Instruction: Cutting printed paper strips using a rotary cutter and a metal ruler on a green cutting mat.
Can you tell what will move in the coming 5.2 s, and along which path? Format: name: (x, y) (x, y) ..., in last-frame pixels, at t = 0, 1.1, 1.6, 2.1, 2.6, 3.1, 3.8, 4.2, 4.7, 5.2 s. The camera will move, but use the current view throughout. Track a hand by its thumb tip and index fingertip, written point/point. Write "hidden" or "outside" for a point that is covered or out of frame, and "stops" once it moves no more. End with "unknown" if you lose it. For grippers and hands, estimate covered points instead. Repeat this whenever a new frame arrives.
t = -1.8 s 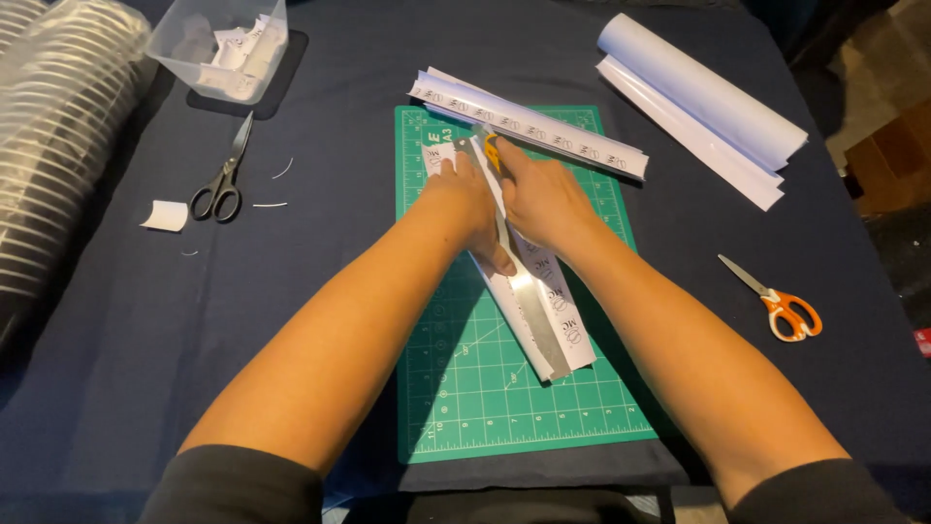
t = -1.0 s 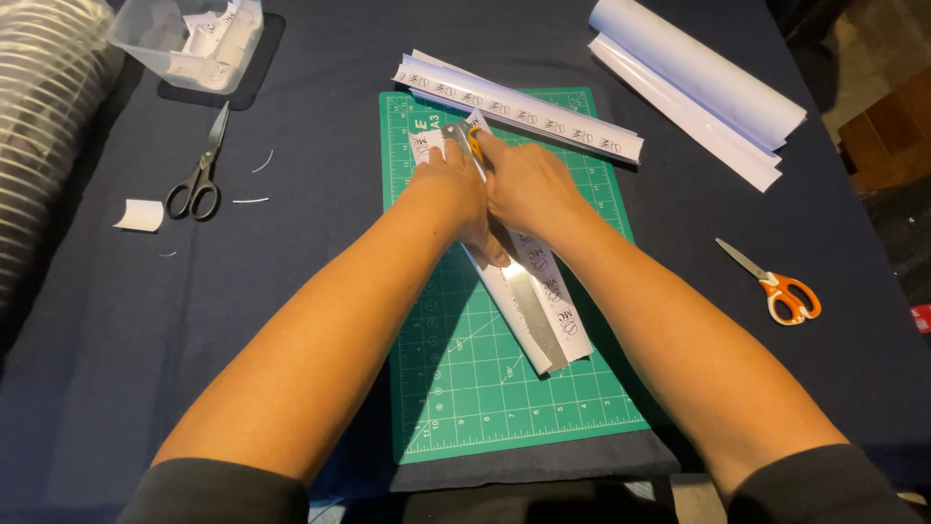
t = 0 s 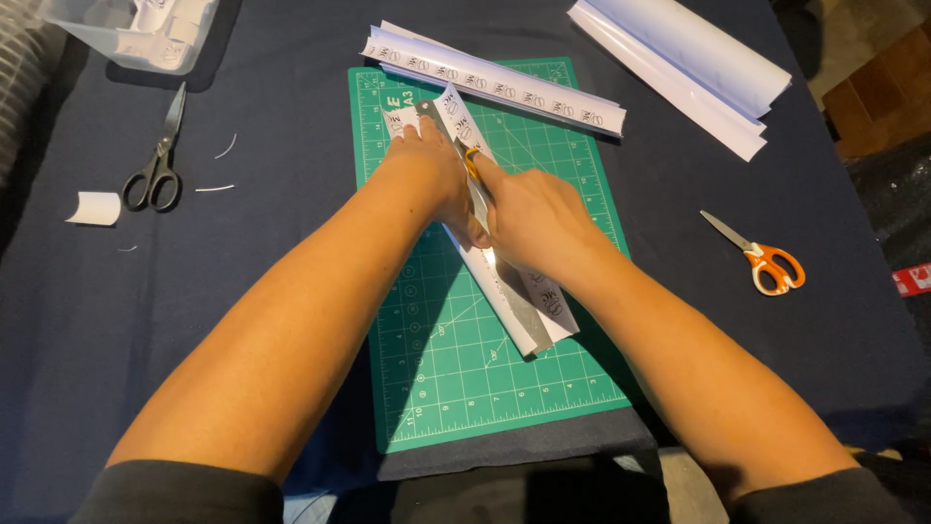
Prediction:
orange and black utility knife: (473, 166) (542, 299) (575, 366) (616, 416) (580, 292) (578, 294) (453, 120) (448, 121) (450, 130) (485, 197)
left hand: (484, 243)/(439, 138) (503, 251)/(459, 155) (503, 252)/(460, 155) (502, 251)/(455, 153) (505, 253)/(441, 140) (505, 252)/(440, 136) (479, 230)/(441, 131) (496, 251)/(440, 132) (480, 195)/(445, 134) (488, 248)/(437, 135)
right hand: (497, 203)/(478, 171) (572, 361)/(549, 294) (616, 446)/(591, 372) (655, 487)/(631, 398) (564, 319)/(591, 332) (566, 320)/(590, 322) (469, 152)/(454, 117) (464, 154)/(450, 116) (466, 163)/(449, 126) (505, 231)/(484, 189)

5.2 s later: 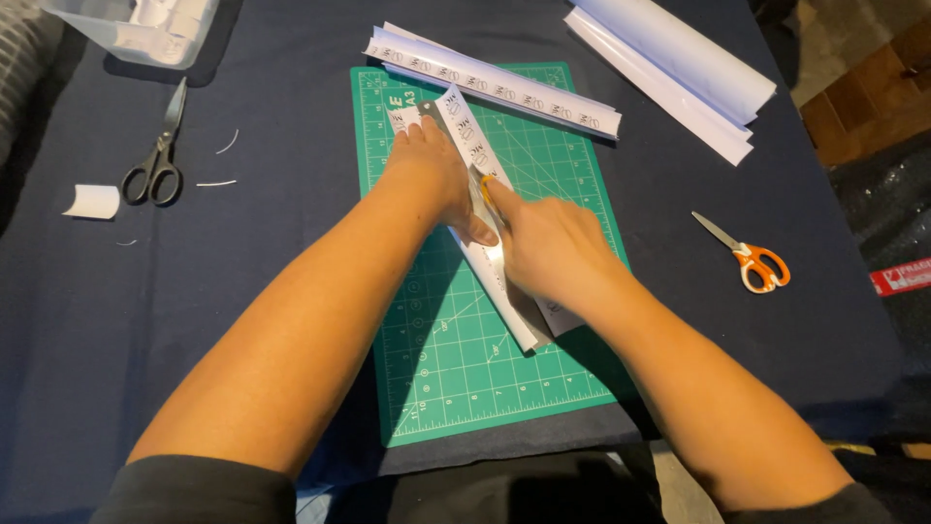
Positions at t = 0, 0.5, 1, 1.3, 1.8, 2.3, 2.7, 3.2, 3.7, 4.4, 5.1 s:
orange and black utility knife: (489, 195) (554, 315) (647, 381) (579, 291) (672, 179) (626, 74) (559, 245) (528, 297) (520, 323) (521, 335) (510, 360)
metal ruler: (483, 229) (483, 229) (483, 229) (483, 229) (483, 229) (483, 229) (490, 221) (483, 223) (461, 224) stops
narrow printed paper strip: (499, 192) (499, 192) (499, 192) (519, 219) (529, 155) (502, 84) stops
left hand: (489, 246)/(440, 135) (496, 251)/(449, 130) (498, 248)/(445, 131) (502, 248)/(442, 133) (497, 245)/(441, 142) (499, 248)/(438, 137) (504, 242)/(438, 138) (483, 194)/(441, 140) (450, 200)/(409, 147) (448, 197)/(408, 129) (441, 200)/(405, 133)
right hand: (509, 228)/(487, 187) (583, 373)/(558, 306) (648, 417)/(655, 384) (573, 320)/(594, 323) (641, 208)/(666, 212) (611, 107)/(619, 112) (553, 269)/(564, 260) (522, 315)/(521, 279) (525, 337)/(511, 290) (533, 351)/(526, 303) (533, 361)/(532, 344)

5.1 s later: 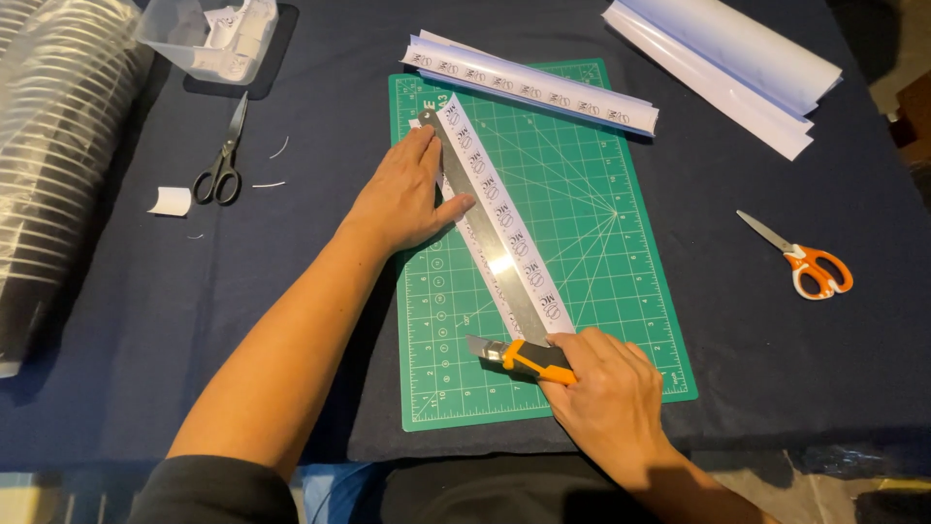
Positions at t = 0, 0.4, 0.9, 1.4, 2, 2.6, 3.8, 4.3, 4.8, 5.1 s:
orange and black utility knife: (531, 361) (530, 365) (528, 372) (526, 372) (526, 369) (528, 369) (526, 370) (558, 364) (506, 148) (455, 139)
left hand: (470, 202)/(437, 138) (473, 202)/(440, 137) (474, 206)/(441, 141) (473, 206)/(441, 142) (473, 207)/(441, 144) (473, 207)/(438, 139) (483, 221)/(442, 141) (495, 258)/(447, 137) (502, 256)/(442, 144) (484, 207)/(444, 144)
right hand: (555, 363)/(554, 345) (559, 369)/(554, 347) (562, 378)/(556, 349) (557, 369)/(555, 355) (556, 369)/(555, 350) (552, 372)/(554, 350) (555, 375)/(555, 351) (555, 388)/(551, 348) (513, 183)/(509, 133) (465, 173)/(455, 124)

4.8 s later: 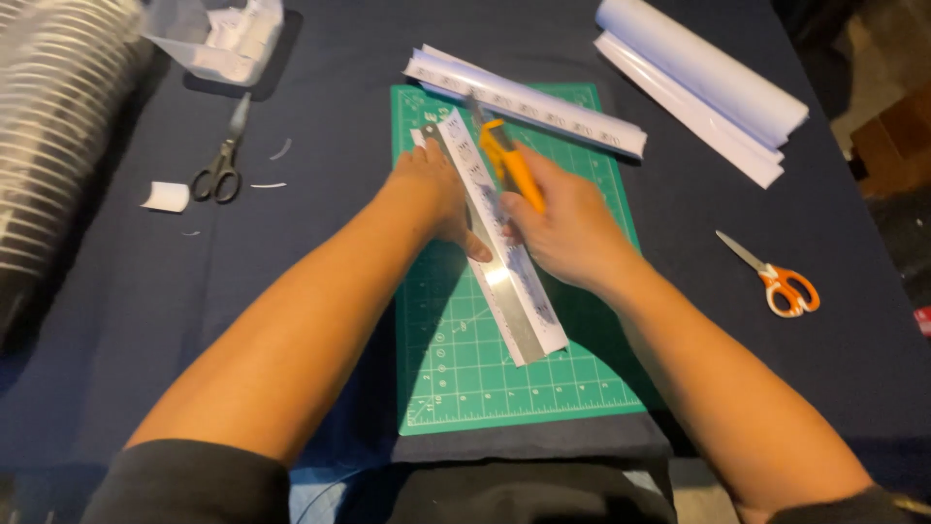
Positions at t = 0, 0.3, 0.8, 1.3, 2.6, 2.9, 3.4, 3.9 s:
orange and black utility knife: (508, 160) (457, 150) (453, 147) (453, 147) (473, 196) (498, 249) (539, 325) (572, 389)
left hand: (497, 264)/(442, 154) (481, 217)/(444, 154) (483, 196)/(451, 157) (485, 197)/(449, 157) (482, 212)/(445, 156) (488, 261)/(445, 170) (496, 265)/(453, 169) (498, 266)/(455, 175)
right hand: (514, 193)/(511, 146) (465, 183)/(457, 136) (464, 179)/(458, 140) (465, 179)/(458, 141) (492, 234)/(480, 208) (520, 285)/(502, 241) (566, 387)/(543, 315) (607, 465)/(580, 385)

